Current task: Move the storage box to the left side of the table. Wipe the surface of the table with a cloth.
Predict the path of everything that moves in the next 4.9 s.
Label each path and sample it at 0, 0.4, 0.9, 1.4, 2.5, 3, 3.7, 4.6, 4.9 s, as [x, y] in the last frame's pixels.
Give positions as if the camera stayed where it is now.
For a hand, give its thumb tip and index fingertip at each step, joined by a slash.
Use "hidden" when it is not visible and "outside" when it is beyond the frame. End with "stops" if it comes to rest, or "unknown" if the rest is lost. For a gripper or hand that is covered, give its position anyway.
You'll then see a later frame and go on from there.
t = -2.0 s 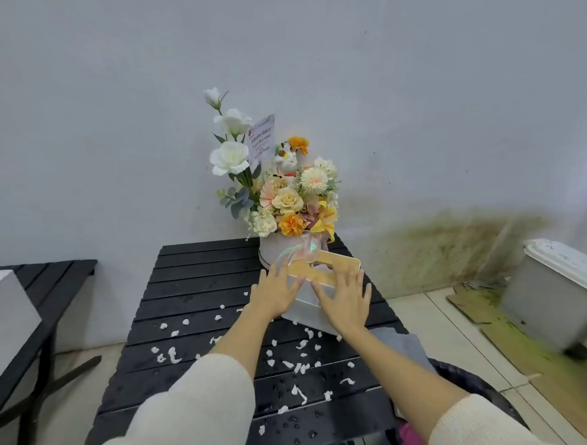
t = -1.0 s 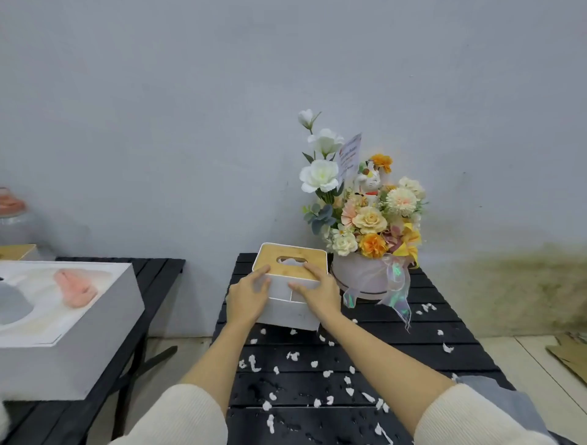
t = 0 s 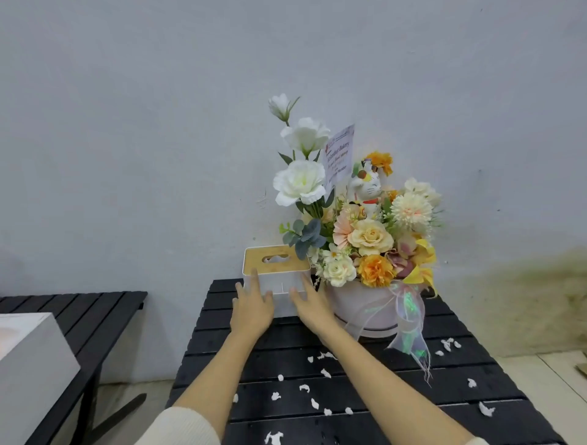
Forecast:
left hand: [268, 290]/[252, 267] [361, 411]/[346, 370] outside outside outside outside outside outside outside
right hand: [290, 285]/[300, 271] [404, 417]/[408, 382] outside outside outside outside/[400, 433] outside outside outside

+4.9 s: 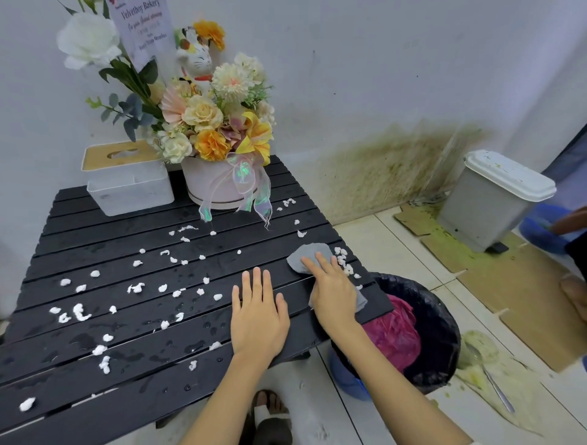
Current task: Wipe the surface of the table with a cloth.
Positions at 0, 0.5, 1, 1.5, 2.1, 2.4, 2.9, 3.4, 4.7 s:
gray cloth: [319, 273] [293, 240] [319, 271] [328, 261] [394, 293] [405, 310] [399, 312] [403, 317] [413, 226]
left hand: [278, 292]/[262, 265] [274, 290]/[258, 265] [279, 290]/[271, 264] [295, 283]/[280, 260] [296, 287]/[283, 267] [295, 287]/[282, 267] [295, 287]/[282, 267] [295, 287]/[282, 267] [423, 213]/[443, 172]
right hand: [323, 276]/[306, 252] [277, 256]/[276, 225] [315, 282]/[302, 252] [315, 274]/[316, 240] [403, 294]/[395, 271] [421, 291]/[410, 288] [419, 300]/[419, 292] [428, 294]/[419, 290] [474, 140]/[448, 151]

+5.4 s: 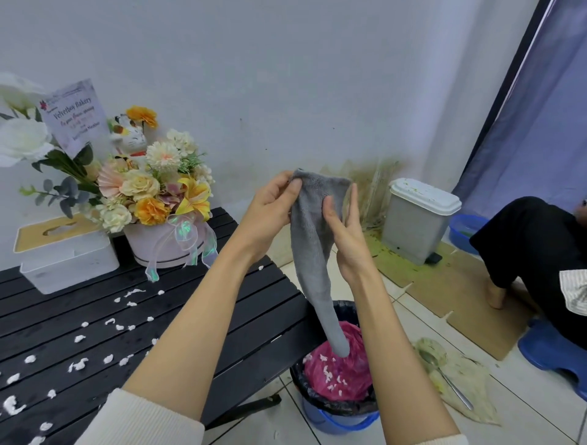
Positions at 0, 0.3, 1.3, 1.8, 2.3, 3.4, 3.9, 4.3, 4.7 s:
gray cloth: [316, 240] [291, 250] [251, 239] [259, 302] [259, 303] [252, 309] [257, 273] [231, 240] [261, 275]
left hand: [300, 181]/[315, 179] [266, 159]/[279, 156] [201, 220]/[212, 214] [229, 266]/[230, 256] [252, 343]/[255, 316] [230, 306]/[221, 282] [223, 296]/[212, 281] [221, 294]/[209, 276] [220, 293]/[209, 276]
right hand: [323, 200]/[350, 182] [311, 189]/[297, 189] [279, 236]/[276, 225] [272, 280]/[278, 273] [264, 320]/[271, 295] [245, 320]/[252, 291] [253, 270]/[254, 269] [223, 239]/[226, 230] [240, 279]/[235, 271]

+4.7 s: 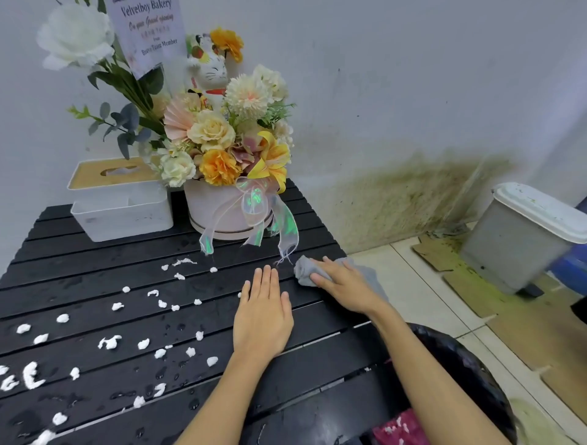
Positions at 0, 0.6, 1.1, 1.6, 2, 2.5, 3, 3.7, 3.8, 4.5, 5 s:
gray cloth: [336, 276] [313, 234] [334, 271] [335, 282] [364, 310] [332, 311] [402, 300] [409, 306] [353, 313] [349, 345] [133, 425]
left hand: [284, 289]/[272, 262] [283, 288]/[271, 260] [282, 288]/[271, 263] [280, 289]/[270, 265] [280, 306]/[272, 285] [294, 334]/[289, 302] [287, 337]/[281, 299] [284, 333]/[276, 304] [282, 336]/[274, 306] [213, 340]/[223, 309] outside/[68, 410]
right hand: [310, 275]/[302, 262] [285, 227]/[290, 214] [319, 252]/[312, 258] [317, 285]/[309, 267] [353, 268]/[340, 259] [332, 321]/[330, 297] [410, 314]/[413, 288] [419, 314]/[421, 297] [355, 330]/[356, 295] [365, 339]/[357, 302] outside/[102, 411]

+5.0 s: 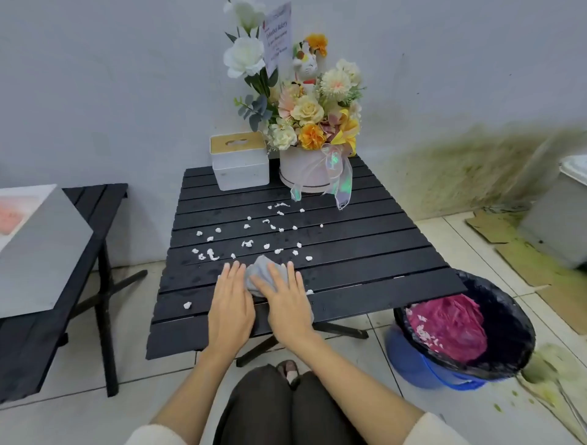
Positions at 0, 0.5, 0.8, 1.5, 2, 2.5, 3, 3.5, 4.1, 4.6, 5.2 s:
gray cloth: [271, 280] [364, 252] [208, 259] [269, 260] [199, 267] [244, 256] [288, 261] [286, 243] [325, 256] [292, 241] [317, 260]
left hand: [242, 287]/[240, 267] [241, 288]/[242, 264] [136, 329]/[128, 298] [149, 316]/[143, 288] [156, 316]/[149, 288] [173, 316]/[167, 283] [177, 303]/[182, 283] [252, 274]/[240, 254] [255, 273]/[242, 252] [257, 268]/[242, 251] [282, 249]/[275, 238]
right hand: [279, 298]/[256, 270] [369, 269]/[357, 240] [223, 274]/[197, 241] [277, 274]/[263, 250] [196, 278]/[178, 254] [254, 272]/[229, 242] [301, 288]/[280, 264] [292, 258]/[274, 233] [332, 266]/[313, 244] [298, 257]/[287, 232] [314, 270]/[304, 255]

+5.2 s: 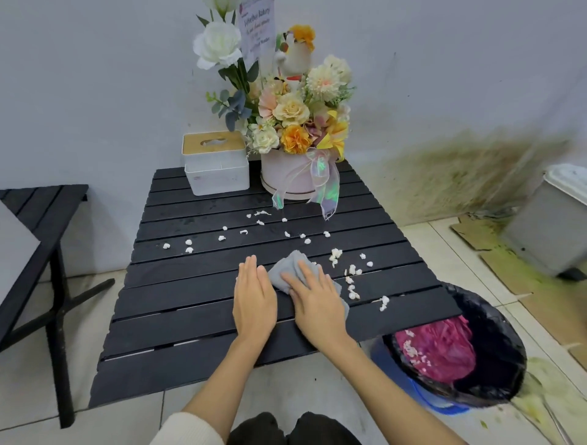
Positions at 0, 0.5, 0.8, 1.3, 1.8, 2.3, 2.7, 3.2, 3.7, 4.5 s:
gray cloth: [300, 279] [357, 241] [304, 243] [355, 244] [344, 268] [332, 231] [384, 243] [363, 271] [425, 256] [469, 288]
left hand: [259, 268]/[252, 254] [286, 275]/[266, 254] [285, 276]/[266, 255] [286, 273]/[267, 252] [285, 275]/[268, 253] [305, 267]/[292, 249] [311, 267]/[299, 249] [331, 266]/[319, 248] [336, 270]/[327, 249] [338, 270]/[327, 250]
right hand: [296, 290]/[286, 273] [363, 254]/[345, 225] [296, 247]/[288, 227] [362, 257]/[347, 232] [339, 283]/[334, 267] [324, 245]/[318, 224] [378, 263]/[375, 236] [367, 292]/[354, 272] [427, 276]/[417, 249] [483, 280]/[490, 274]

